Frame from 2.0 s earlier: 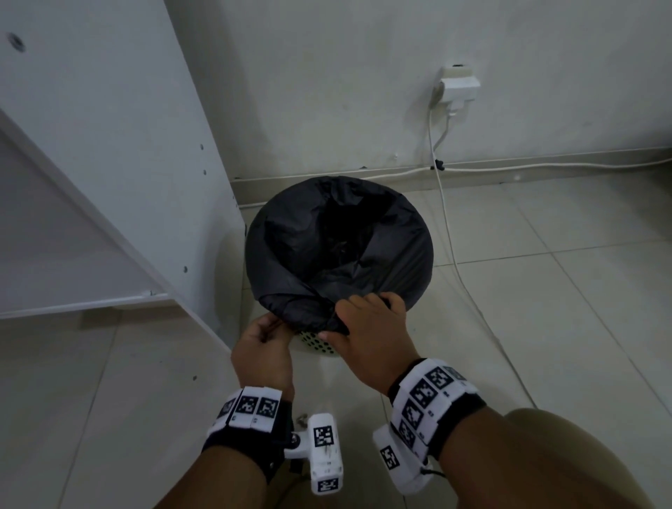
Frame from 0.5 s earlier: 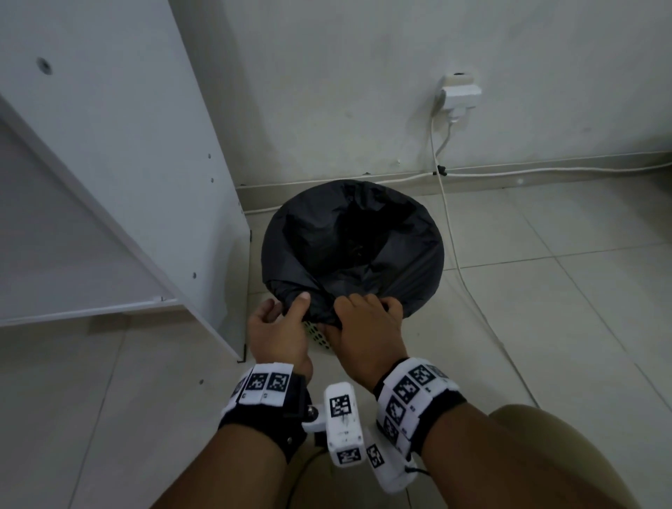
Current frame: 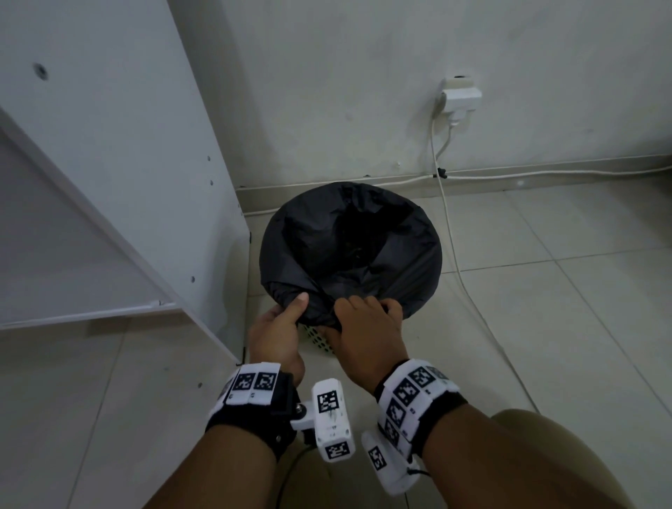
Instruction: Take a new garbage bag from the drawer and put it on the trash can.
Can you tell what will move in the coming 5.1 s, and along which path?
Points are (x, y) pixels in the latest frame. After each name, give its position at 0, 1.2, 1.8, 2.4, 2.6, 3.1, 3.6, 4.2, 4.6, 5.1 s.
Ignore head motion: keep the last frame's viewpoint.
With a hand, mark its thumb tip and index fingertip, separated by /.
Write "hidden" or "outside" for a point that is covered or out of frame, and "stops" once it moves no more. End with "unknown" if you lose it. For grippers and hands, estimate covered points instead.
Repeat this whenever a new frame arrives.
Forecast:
green perforated trash can: (350, 272) (349, 276) (344, 277) (341, 277) (336, 279) (331, 278) stops
black garbage bag: (351, 252) (350, 255) (344, 256) (341, 258) (336, 260) (329, 258) (332, 261) (332, 261) (329, 258) (326, 257)
left hand: (303, 296)/(306, 300) (297, 285)/(295, 291) (323, 308)/(324, 310) (304, 299)/(307, 299) (312, 310)/(313, 305) (314, 307)/(313, 303) (282, 293)/(282, 291) (285, 303)/(287, 294) (319, 308)/(317, 304) (299, 298)/(294, 296)
right hand: (322, 324)/(339, 324) (401, 289)/(394, 306) (365, 313)/(368, 315) (382, 308)/(378, 303) (364, 318)/(365, 315) (375, 308)/(373, 304) (394, 290)/(380, 301) (383, 297)/(378, 307) (369, 309)/(367, 307) (382, 301)/(376, 301)

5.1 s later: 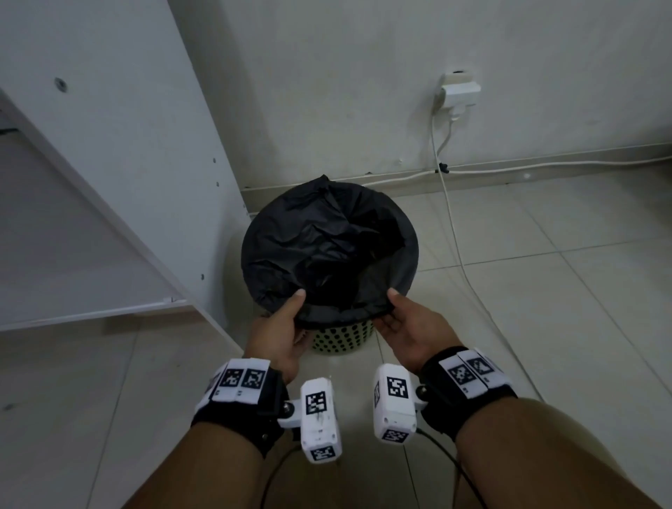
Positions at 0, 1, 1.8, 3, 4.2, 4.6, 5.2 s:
green perforated trash can: (332, 271) (340, 273) (354, 308) (336, 303) (330, 302) (331, 305) (336, 299)
black garbage bag: (330, 253) (340, 259) (354, 307) (342, 307) (343, 309) (346, 313) (349, 311)
left hand: (304, 292)/(300, 291) (302, 306)/(296, 297) (270, 284)/(274, 275) (249, 294)/(257, 268) (251, 293)/(259, 268) (249, 293)/(256, 263) (257, 287)/(265, 261)
right hand: (385, 294)/(379, 294) (401, 282)/(392, 290) (438, 286)/(437, 280) (323, 279)/(347, 270) (281, 317)/(294, 297) (299, 302)/(311, 293) (322, 274)/(330, 277)

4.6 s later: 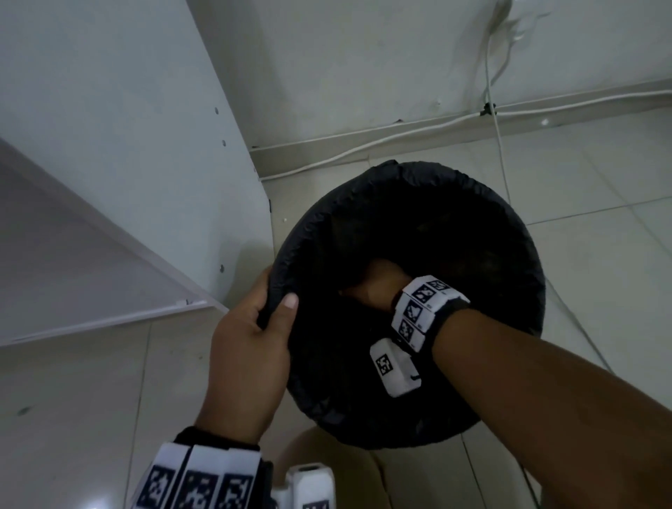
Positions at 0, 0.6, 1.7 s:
green perforated trash can: (406, 304) (413, 296) (390, 263)
black garbage bag: (406, 303) (410, 300) (390, 263)
left hand: (291, 292)/(296, 251) (302, 284)/(310, 248) (293, 283)/(297, 252)
right hand: (338, 287)/(349, 273) (362, 250)/(370, 253) (482, 302)/(489, 286)

